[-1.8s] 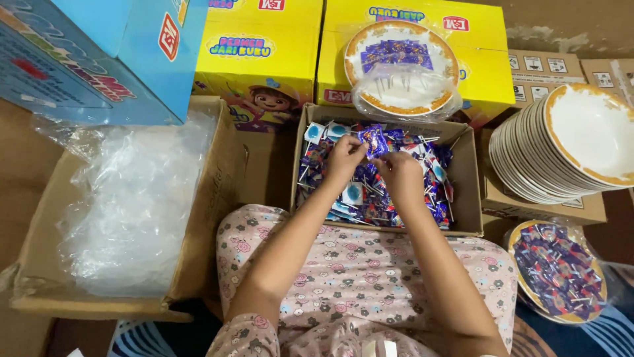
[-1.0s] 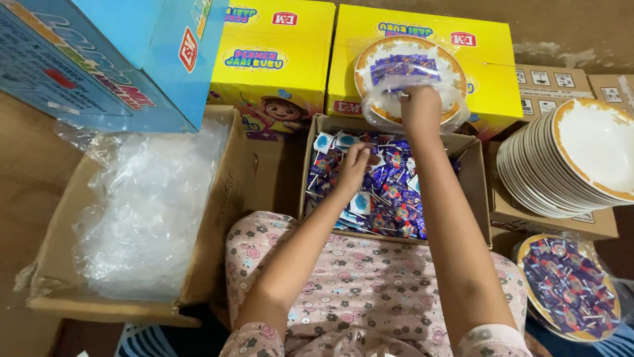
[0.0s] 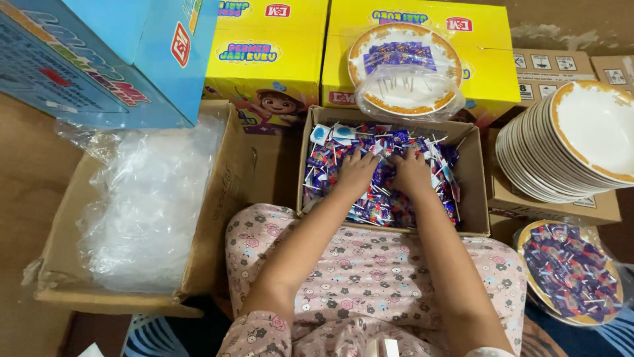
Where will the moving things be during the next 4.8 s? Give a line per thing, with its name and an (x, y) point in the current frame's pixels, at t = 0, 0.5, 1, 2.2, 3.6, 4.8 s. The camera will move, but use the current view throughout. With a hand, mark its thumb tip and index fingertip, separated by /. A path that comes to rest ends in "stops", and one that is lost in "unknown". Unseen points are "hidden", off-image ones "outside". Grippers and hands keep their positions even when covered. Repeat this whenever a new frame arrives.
purple wrapped lollipop: hidden (409, 155) (413, 106) hidden hidden hidden
left hand: (370, 170)/(379, 158) (372, 177)/(377, 165) (377, 169)/(377, 168) (382, 171)/(377, 140) (367, 147)/(371, 132) (341, 155)/(343, 150)
right hand: (394, 179)/(390, 160) (408, 153)/(410, 149) (419, 126)/(431, 126) (383, 141)/(375, 138) (414, 84)/(417, 81) (386, 159)/(380, 148)

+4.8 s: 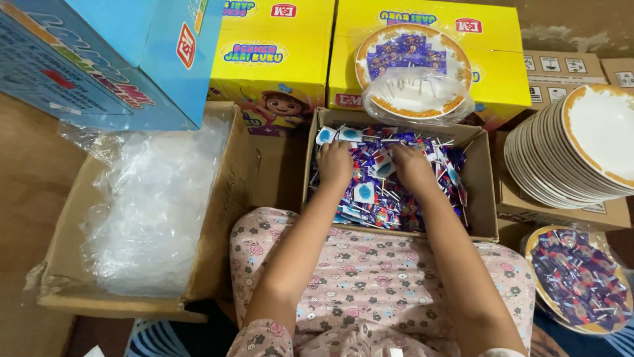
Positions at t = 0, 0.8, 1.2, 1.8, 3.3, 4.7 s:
purple wrapped lollipop: hidden (371, 149) (372, 147) (388, 151) (430, 57) (437, 51)
left hand: (348, 155)/(349, 149) (368, 146)/(369, 147) (363, 145)/(363, 140) (388, 166)/(380, 155) (361, 134)/(371, 135) (353, 167)/(349, 151)
right hand: (394, 159)/(387, 148) (409, 150)/(407, 147) (407, 158)/(403, 154) (392, 158)/(402, 139) (403, 89)/(421, 83) (380, 171)/(381, 151)

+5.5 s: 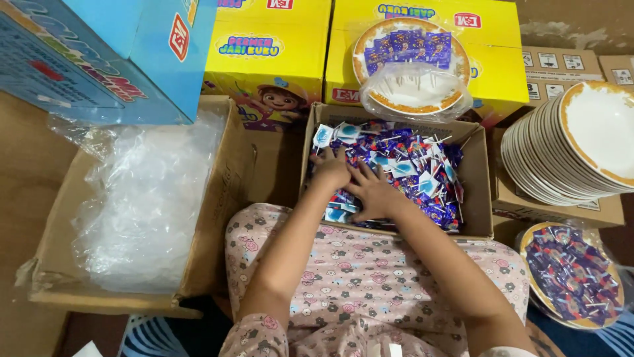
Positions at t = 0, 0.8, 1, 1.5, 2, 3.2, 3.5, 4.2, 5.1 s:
purple wrapped lollipop: hidden hidden hidden hidden hidden (350, 140) (371, 142) (400, 89) (403, 87)
left hand: (351, 174)/(341, 151) (331, 143)/(336, 137) (356, 180)/(347, 147) (353, 173)/(351, 145) (358, 170)/(357, 155) (353, 138)/(355, 129) (365, 145)/(369, 138) (372, 151)/(375, 141) (349, 151)/(353, 149)
right hand: (349, 223)/(343, 188) (413, 160)/(414, 138) (413, 157)/(413, 140) (402, 161)/(411, 143) (385, 174)/(380, 157) (404, 97)/(395, 91) (381, 150)/(369, 134) (414, 100)/(408, 88) (378, 161)/(367, 152)

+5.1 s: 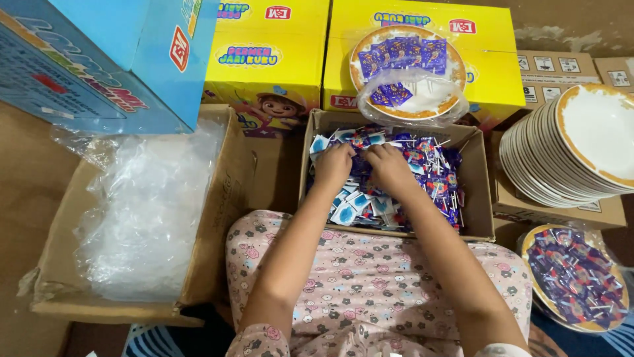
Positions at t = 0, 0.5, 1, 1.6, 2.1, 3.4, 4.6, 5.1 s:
purple wrapped lollipop: hidden (406, 153) (400, 105) (390, 96) stops
purple wrapped lollipop: hidden hidden hidden hidden hidden (431, 116) (411, 96) (411, 96)
left hand: (348, 156)/(351, 154) (350, 165)/(351, 161) (350, 168)/(352, 162) (354, 170)/(350, 164) (351, 167)/(348, 162) (353, 142)/(357, 133) (360, 167)/(360, 167) (351, 170)/(353, 163)
right hand: (376, 165)/(365, 156) (410, 150)/(409, 149) (413, 110)/(411, 113) (386, 113)/(384, 102) (394, 135)/(393, 136) (439, 127)/(441, 119) (391, 167)/(392, 163) (372, 173)/(371, 168)

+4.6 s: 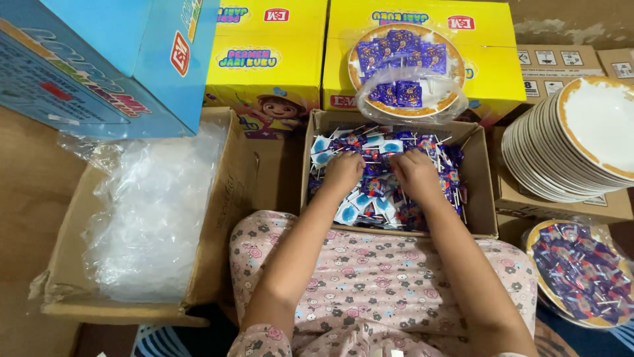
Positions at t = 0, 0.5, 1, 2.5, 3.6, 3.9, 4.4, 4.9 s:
purple wrapped lollipop: hidden hidden (399, 156) (449, 117) (433, 90) stops
left hand: (361, 165)/(362, 166) (352, 168)/(355, 162) (366, 163)/(366, 157) (383, 154)/(381, 139) (355, 169)/(354, 169) (357, 175)/(355, 167) (359, 176)/(355, 164) (361, 169)/(362, 163)
right hand: (392, 165)/(393, 161) (374, 171)/(372, 167) (417, 159)/(420, 156) (460, 123)/(460, 116) (382, 192)/(371, 174) (389, 166)/(391, 162) (431, 92)/(432, 92) (431, 150)/(427, 150)

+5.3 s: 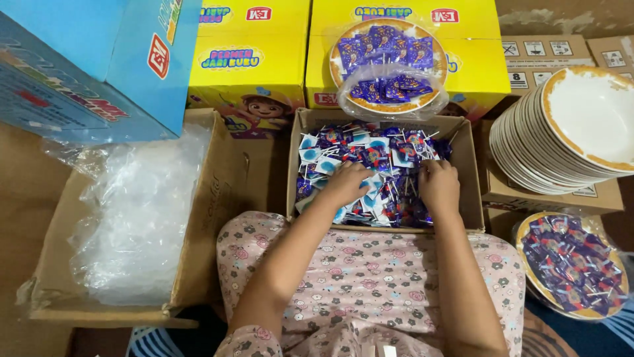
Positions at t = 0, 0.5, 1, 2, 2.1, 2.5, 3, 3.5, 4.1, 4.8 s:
purple wrapped lollipop: hidden hidden hidden hidden hidden hidden (366, 113) (385, 92) (394, 92) hidden
left hand: (368, 188)/(372, 177) (395, 219)/(389, 190) (349, 168)/(340, 151) (346, 168)/(346, 158) (350, 171)/(347, 162) (359, 184)/(360, 174) (357, 123)/(376, 110) (379, 96)/(388, 94) (386, 103)/(392, 100) (409, 101)/(404, 68)
right hand: (423, 170)/(423, 166) (397, 216)/(415, 192) (368, 171)/(397, 143) (364, 182)/(351, 167) (365, 178)/(354, 163) (376, 173)/(380, 166) (437, 112)/(434, 112) (405, 89)/(404, 93) (441, 123)/(438, 120) (417, 161)/(410, 148)

